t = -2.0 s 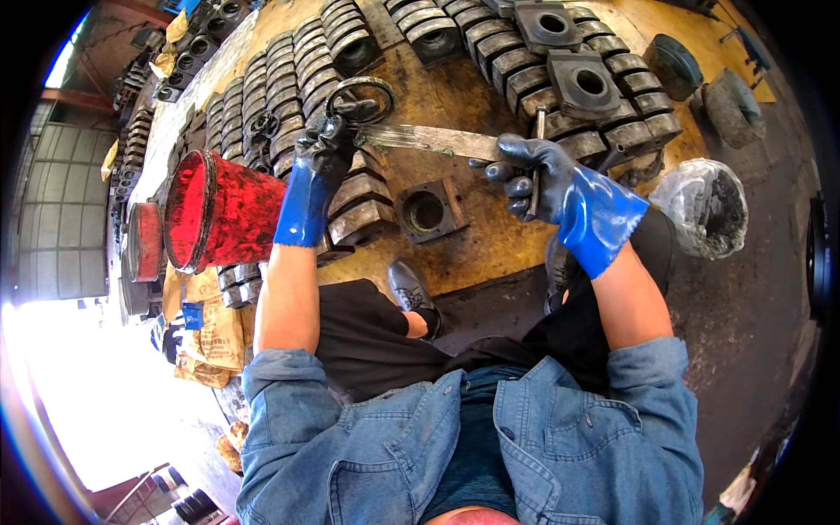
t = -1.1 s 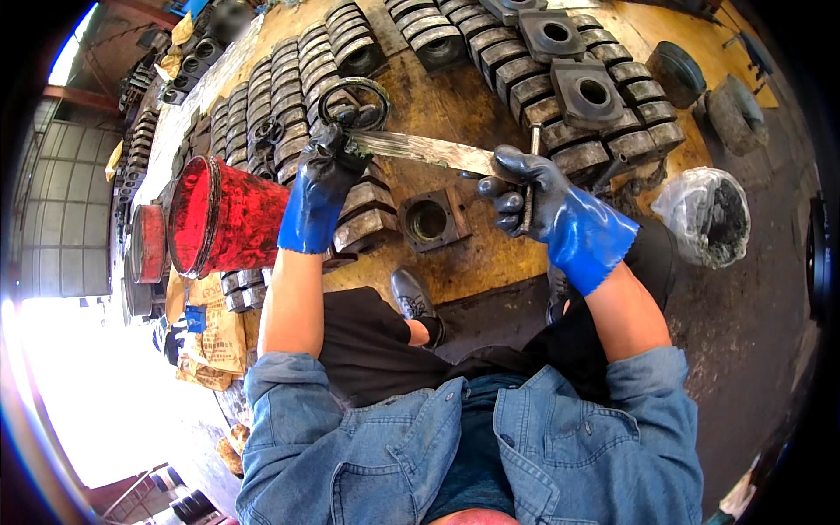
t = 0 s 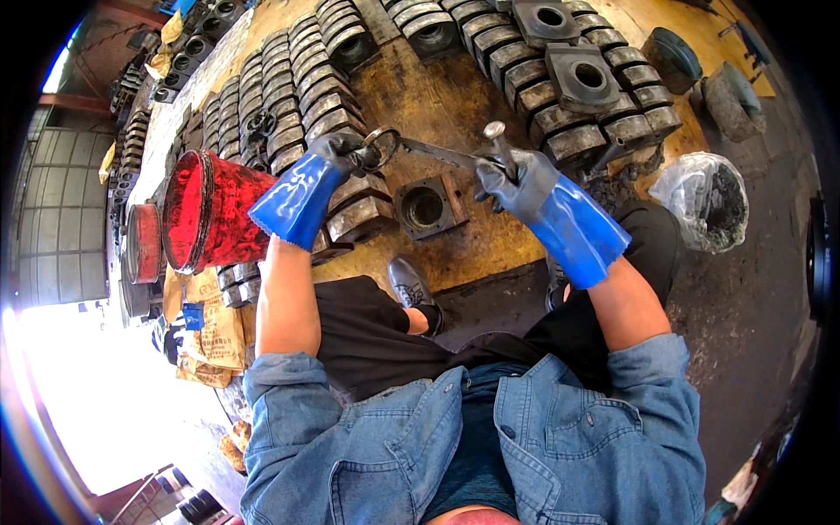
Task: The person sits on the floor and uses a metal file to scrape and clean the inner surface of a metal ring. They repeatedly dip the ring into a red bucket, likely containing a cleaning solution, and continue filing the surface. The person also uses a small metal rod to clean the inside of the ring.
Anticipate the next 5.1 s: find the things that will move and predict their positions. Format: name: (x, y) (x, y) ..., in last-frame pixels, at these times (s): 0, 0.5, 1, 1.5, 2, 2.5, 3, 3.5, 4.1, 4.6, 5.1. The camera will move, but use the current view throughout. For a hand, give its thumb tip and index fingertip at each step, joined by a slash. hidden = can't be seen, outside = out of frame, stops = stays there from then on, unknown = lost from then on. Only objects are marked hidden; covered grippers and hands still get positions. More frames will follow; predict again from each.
dark metal ring: (379, 147) (374, 147) (321, 81) (320, 80) (344, 89) (337, 97) (179, 175) hidden hidden hidden hidden
flat metal scraper with bolt T-handle: (450, 156) (435, 157) (452, 106) (444, 110) (453, 108) (442, 110) (447, 96) (460, 73) (409, 101) (400, 111) (399, 114)
left hand: (350, 143)/(351, 129) (343, 144)/(341, 129) (305, 104)/(321, 90) (305, 103)/(322, 92) (334, 113)/(343, 100) (316, 117)/(336, 108) (187, 163)/(193, 154) (145, 195)/(184, 131) (326, 97)/(385, 53) (393, 138)/(395, 75) (359, 124)/(380, 96)
right hand: (481, 163)/(476, 170) (489, 192)/(466, 166) (513, 122)/(492, 127) (503, 127)/(486, 130) (512, 122)/(489, 127) (507, 123)/(484, 130) (535, 118)/(510, 126) (540, 112)/(517, 119) (458, 131)/(446, 122) (445, 135)/(431, 123) (434, 142)/(423, 125)

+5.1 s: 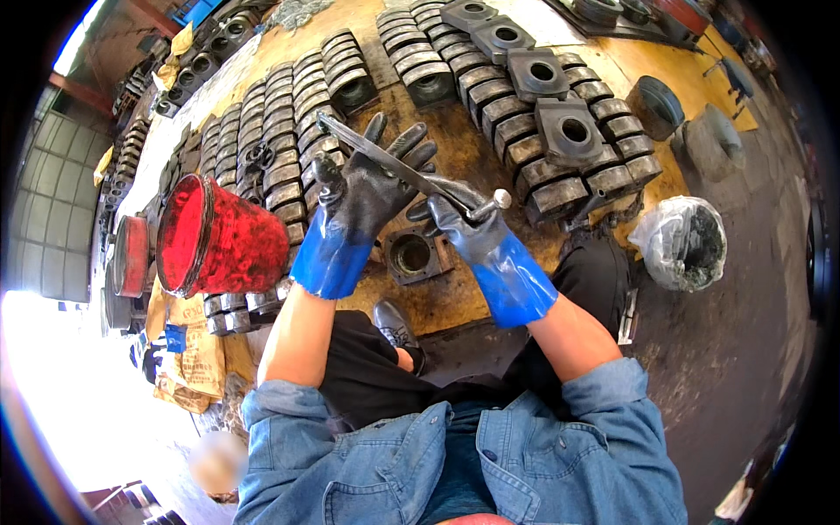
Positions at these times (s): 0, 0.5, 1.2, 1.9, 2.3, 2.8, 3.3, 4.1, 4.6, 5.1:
flat metal scraper with bolt T-handle: (400, 169) (432, 145) (432, 138) (410, 172) (434, 142) (418, 194) (431, 155) (415, 166) (414, 176) (386, 195)
left hand: (366, 177)/(384, 150) (322, 149)/(385, 121) (292, 156)/(364, 120) (412, 181)/(392, 133) (412, 179)/(354, 121) (395, 169)/(368, 118) (380, 157)/(360, 125) (385, 162)/(391, 150) (393, 155)/(343, 128) (409, 179)/(385, 135)
right hand: (431, 198)/(421, 180) (454, 181)/(445, 164) (457, 180)/(454, 161) (443, 222)/(438, 198) (466, 194)/(463, 167) (435, 221)/(434, 205) (461, 202)/(464, 181) (451, 220)/(438, 185) (446, 227)/(439, 192) (450, 231)/(429, 203)

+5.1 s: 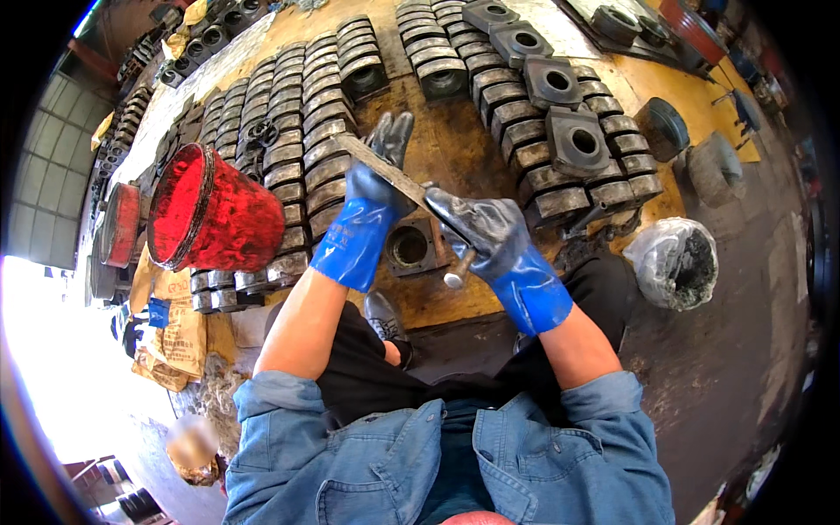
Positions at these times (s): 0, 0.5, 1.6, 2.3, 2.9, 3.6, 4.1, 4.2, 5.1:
flat metal scraper with bolt T-handle: (400, 182) (610, 94) (651, 282) (681, 304) (671, 331) (683, 305) (662, 330) (670, 358) (444, 273)
left hand: (422, 170)/(402, 123) (437, 199)/(419, 145) (427, 253)/(441, 200) unknown
right hand: (460, 226)/(444, 196) (631, 138)/(614, 122) (638, 302)/(641, 296) (672, 332)/(667, 321) (669, 357)/(665, 349) (675, 329)/(680, 316) (655, 369)/(653, 366) (661, 385)/(662, 380) (471, 296)/(471, 287)

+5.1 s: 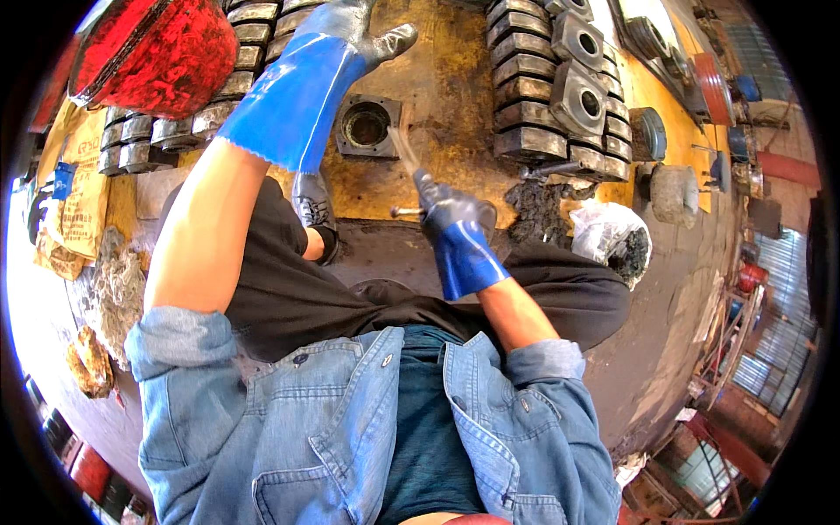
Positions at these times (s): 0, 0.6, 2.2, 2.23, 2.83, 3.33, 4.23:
flat metal scraper with bolt T-handle: (409, 163) (396, 182) (395, 182) (396, 181) (397, 144) (442, 123) (427, 152)
right hand: (433, 196)/(434, 187) (413, 219)/(411, 208) (407, 217)/(404, 194) (406, 217)/(404, 193) (395, 174)/(400, 169) (445, 144)/(443, 145) (445, 169)/(438, 169)

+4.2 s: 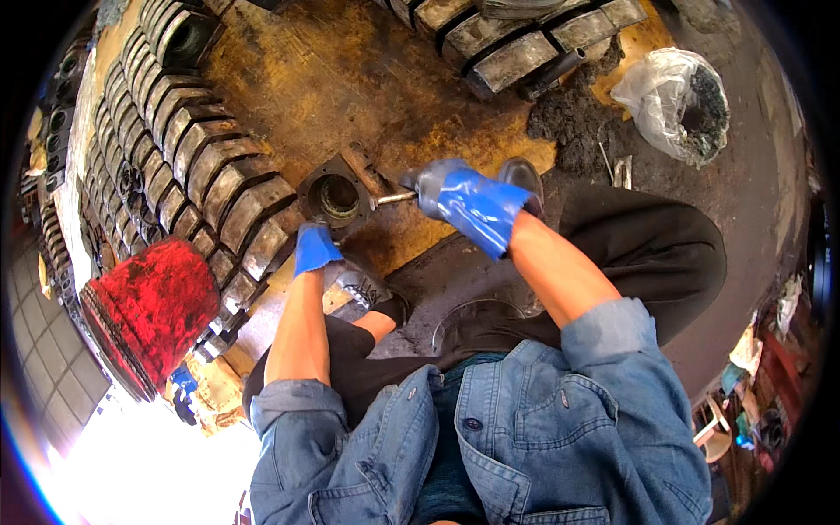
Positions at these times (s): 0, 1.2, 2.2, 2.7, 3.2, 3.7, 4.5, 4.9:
flat metal scraper with bolt T-handle: (398, 196) (369, 153) (405, 156) (389, 173) (421, 182) (406, 168) (418, 165) (428, 156)
left hand: (334, 248)/(323, 241) (340, 239)/(330, 231) (338, 243)/(329, 236) (334, 247)/(326, 240) (344, 242)/(332, 232) (339, 240)/(329, 232) (343, 234)/(336, 231) (353, 240)/(343, 232)
right hand: (428, 199)/(424, 197) (384, 147)/(394, 148) (413, 167)/(411, 164) (401, 184)/(407, 179) (419, 190)/(411, 172) (424, 182)/(415, 175) (428, 182)/(418, 172) (429, 177)/(426, 169)

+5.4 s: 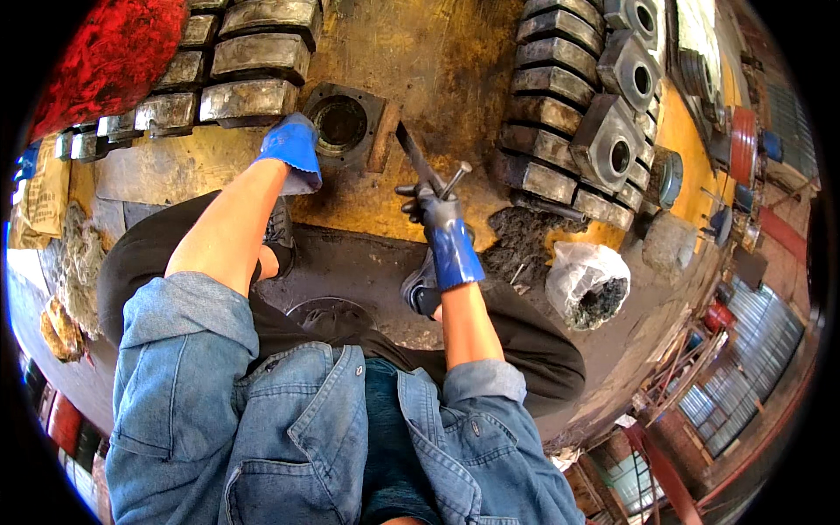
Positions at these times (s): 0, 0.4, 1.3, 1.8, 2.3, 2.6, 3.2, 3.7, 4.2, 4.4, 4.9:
flat metal scraper with bolt T-handle: (420, 160) (439, 136) (460, 122) stops
thin bent metal rod: (516, 284) (516, 284) (516, 284) (516, 284) (514, 294) (504, 302) (645, 264) (468, 136) (437, 168) (437, 166) (426, 158)
left hand: (303, 163)/(299, 146) (311, 161)/(304, 145) (277, 147)/(281, 126) (273, 119)/(269, 123) (268, 145)/(271, 127) (300, 151)/(296, 147) (313, 152)/(306, 145) (313, 139)/(309, 143) (316, 141)/(307, 145) (315, 146)/(309, 146) (312, 169)/(303, 153)
right hand: (420, 186)/(416, 178) (448, 160)/(438, 158) (668, 194)/(657, 184) (489, 319)/(487, 320) (479, 298)/(466, 299) (479, 304)/(474, 306) (625, 291)/(614, 297) (484, 177)/(495, 193) (456, 207)/(460, 207) (454, 204)/(460, 208) (432, 187)/(442, 192)

